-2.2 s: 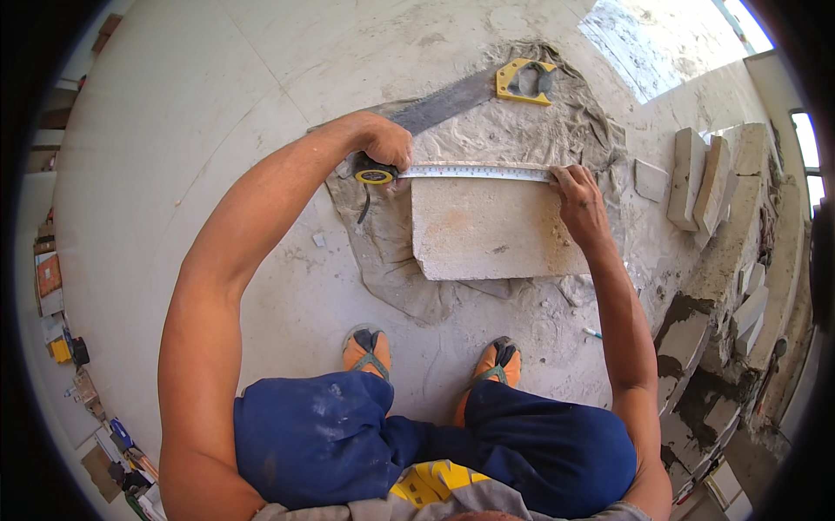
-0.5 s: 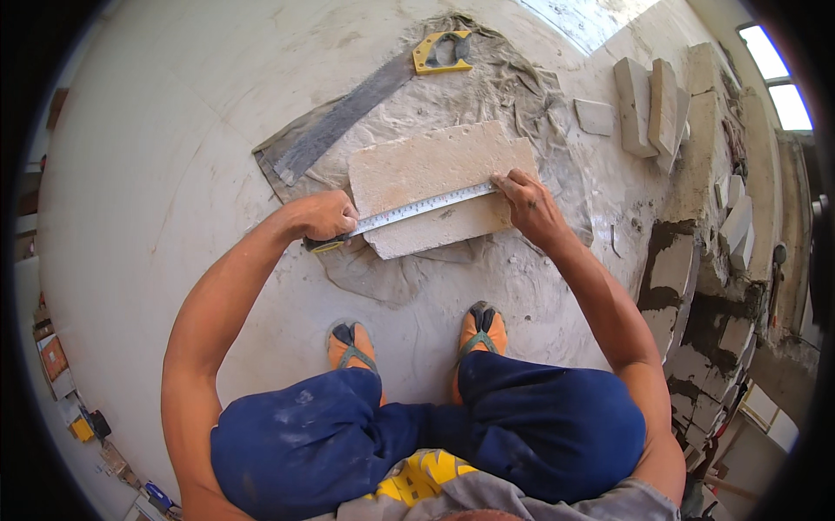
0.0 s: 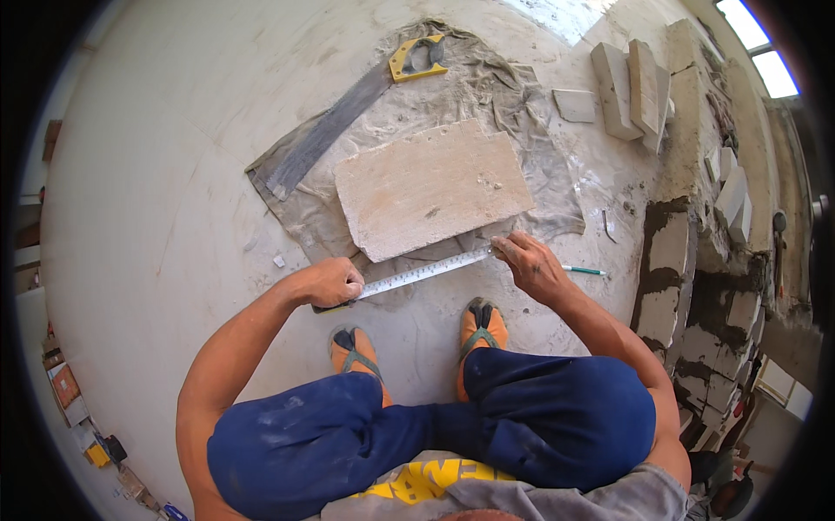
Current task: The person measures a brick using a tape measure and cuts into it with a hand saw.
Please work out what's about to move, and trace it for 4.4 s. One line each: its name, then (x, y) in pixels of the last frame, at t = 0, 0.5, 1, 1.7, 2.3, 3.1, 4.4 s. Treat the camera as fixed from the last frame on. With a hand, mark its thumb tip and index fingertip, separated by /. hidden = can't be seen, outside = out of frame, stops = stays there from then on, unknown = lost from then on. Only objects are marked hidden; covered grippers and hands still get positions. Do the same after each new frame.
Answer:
yellow and black tape measure: (331, 303) (376, 262) (323, 222) (303, 219) (438, 73) hidden (340, 92)
large pale notched brick: (433, 188) (433, 188) (432, 191) (411, 177) (444, 157) (454, 163) (454, 163)
left hand: (356, 289)/(345, 298) (397, 278)/(389, 242) (349, 185)/(338, 169) (334, 184)/(323, 171) (449, 87)/(480, 77) (443, 126)/(433, 78) (373, 93)/(361, 97)
right hand: (505, 255)/(495, 239) (415, 280)/(413, 262) (526, 198)/(524, 203) (510, 172)/(507, 181) (404, 253)/(397, 253) (412, 142)/(424, 141) (483, 102)/(479, 88)

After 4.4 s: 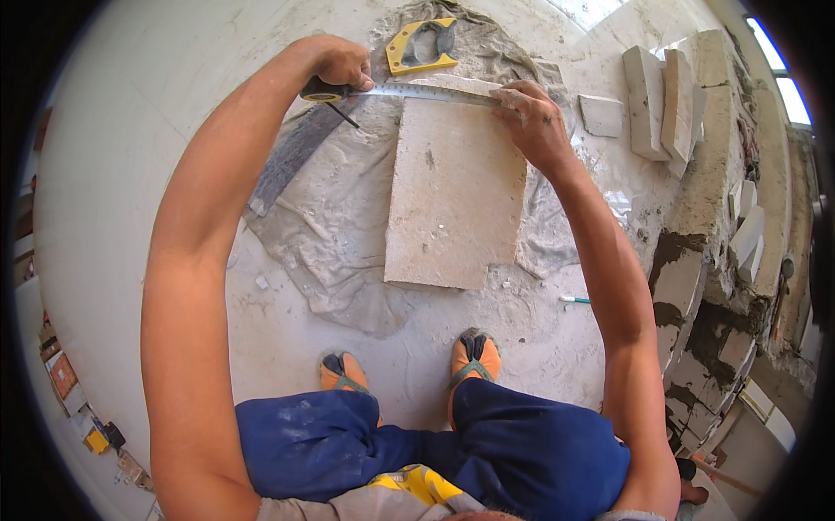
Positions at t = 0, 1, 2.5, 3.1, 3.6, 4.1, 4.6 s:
yellow and black tape measure: (324, 90) (357, 88) (359, 82) (357, 89) (354, 117) (348, 154) (340, 194)
left hand: (365, 88)/(351, 93) (398, 86)/(389, 95) (400, 83)/(395, 91) (399, 88)/(391, 96) (394, 120)/(385, 129) (387, 161)/(377, 170) (380, 201)/(372, 210)
right hand: (499, 109)/(496, 92) (506, 105)/(504, 83) (505, 90)/(508, 84) (504, 98)/(503, 90) (504, 132)/(502, 128) (500, 178)/(500, 178) (496, 214)/(497, 214)

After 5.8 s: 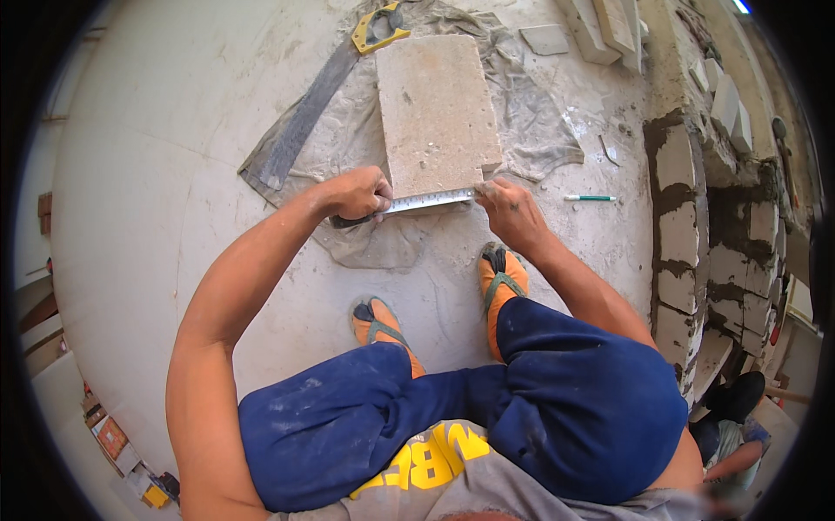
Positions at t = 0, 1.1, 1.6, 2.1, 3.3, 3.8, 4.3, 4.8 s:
yellow and black tape measure: (348, 219) hidden (313, 199) stops
large pale notched brick: (437, 115) (437, 115) (437, 115) (437, 115) (437, 115) (432, 116) (447, 81) outside
hand saw with yellow handle: (321, 91) (321, 91) (321, 91) (335, 82) (541, 41) stops
left hand: (383, 209)/(378, 216) (337, 179)/(336, 172) (318, 101)/(299, 91) (326, 96)/(306, 90) (391, 22)/(364, 46) (391, 43)/(389, 63) outside/(383, 21) outside
right hand: (482, 200)/(483, 195) (525, 89)/(524, 86) (490, 46)/(492, 44) (430, 19)/(432, 9) (545, 91)/(558, 103) (468, 75)/(476, 85) (490, 43)/(488, 53) outside

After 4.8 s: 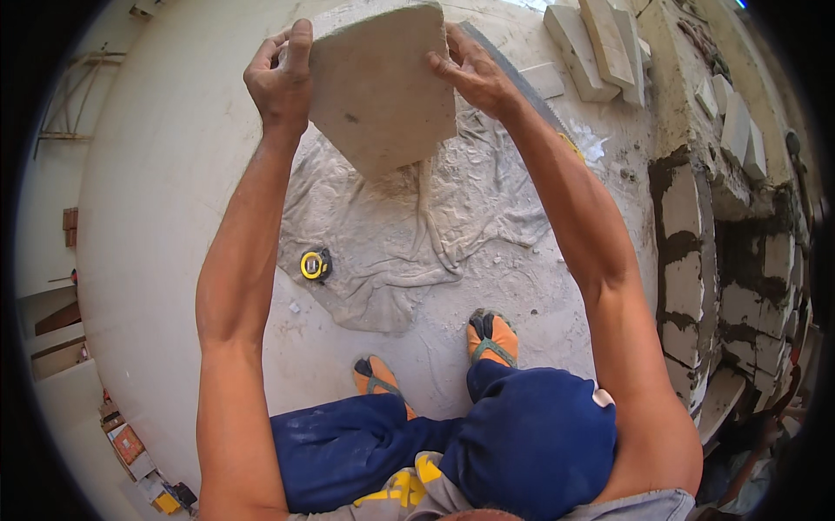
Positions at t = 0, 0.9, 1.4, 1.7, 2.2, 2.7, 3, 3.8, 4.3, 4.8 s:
large pale notched brick: (378, 89) (369, 68) (369, 52) (364, 74) (368, 101) (373, 109) (370, 103) (377, 103) (386, 98) (387, 96)
hand saw with yellow handle: (524, 89) (525, 95) (527, 55) outside (396, 144) (413, 190) (412, 194) (348, 97) (357, 17) (364, 24)
left hand: (307, 27)/(304, 39) (372, 26)/outside (383, 30)/(361, 13) (396, 48)/(373, 39) (409, 40)/(369, 44) (410, 43)/(370, 50) (408, 45)/(368, 48) (394, 35)/(383, 50) (393, 29)/(385, 49) (389, 27)/(384, 45)
right hand: (422, 62)/(430, 25) (558, 199)/(570, 179) (573, 137)/(583, 139) (642, 183)/(665, 153) (459, 349)/(481, 297) (464, 376)/(479, 333) (463, 381)/(481, 338) (431, 294)/(444, 270) (431, 222)/(449, 204) (442, 227)/(459, 224)

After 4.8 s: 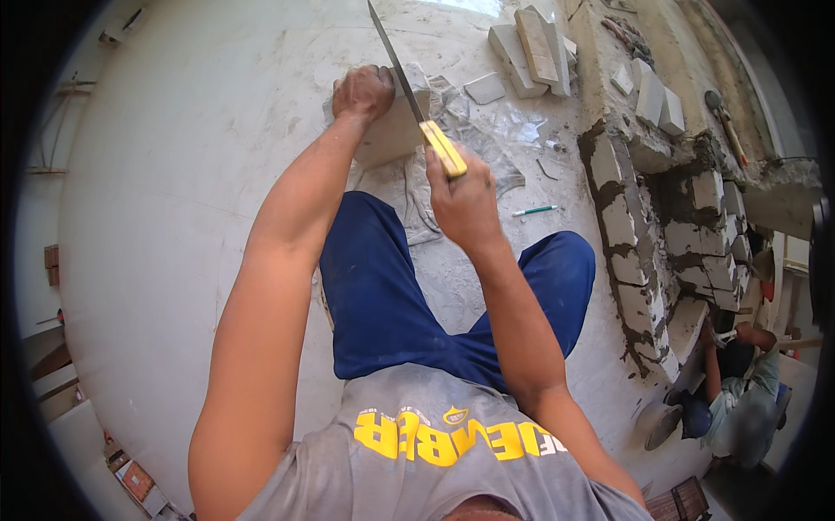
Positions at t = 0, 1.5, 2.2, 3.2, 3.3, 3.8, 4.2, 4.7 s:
hand saw with yellow handle: (410, 96) (420, 147) (412, 97) (408, 95) (417, 152) (425, 174) (413, 141) (426, 172)
right hand: (434, 174)/(440, 174) (444, 233)/(451, 212) (433, 166)/(442, 166) (425, 159)/(433, 164) (448, 238)/(450, 227) (453, 250)/(456, 229) (445, 230)/(450, 212) (458, 249)/(459, 232)

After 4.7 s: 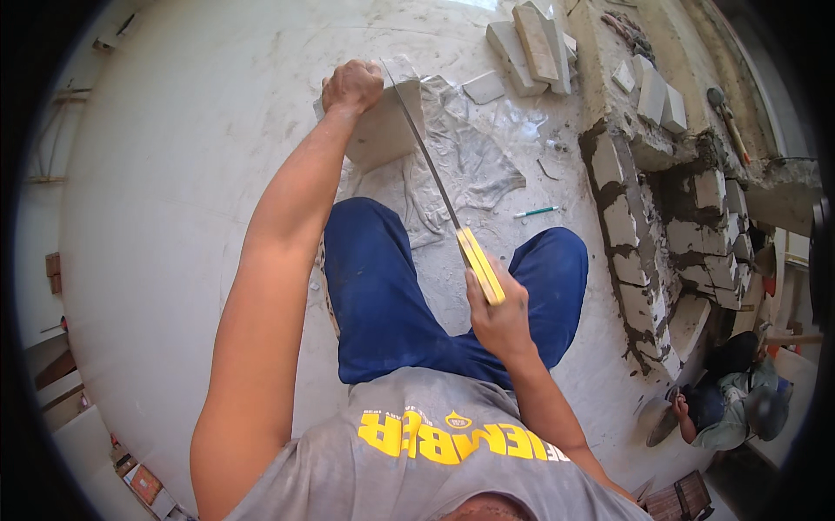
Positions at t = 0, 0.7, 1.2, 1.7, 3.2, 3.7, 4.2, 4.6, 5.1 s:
hand saw with yellow handle: (436, 178) (416, 95) (419, 106) (413, 117) (427, 169) (423, 153) (419, 130) (404, 107) (407, 102)
left hand: (378, 64)/(370, 76) (389, 64)/(383, 74) (385, 61)/(376, 71) (379, 62)/(370, 73) (370, 56)/(362, 66) (376, 59)/(368, 69) (383, 56)/(372, 66) (416, 82)/(385, 52) (417, 73)/(398, 41)
right hand: (468, 258)/(469, 240) (432, 152)/(439, 155) (438, 169)/(444, 172) (432, 181)/(438, 178) (453, 240)/(454, 222) (455, 231)/(457, 224) (440, 187)/(447, 188) (409, 133)/(420, 139) (422, 141)/(430, 151)

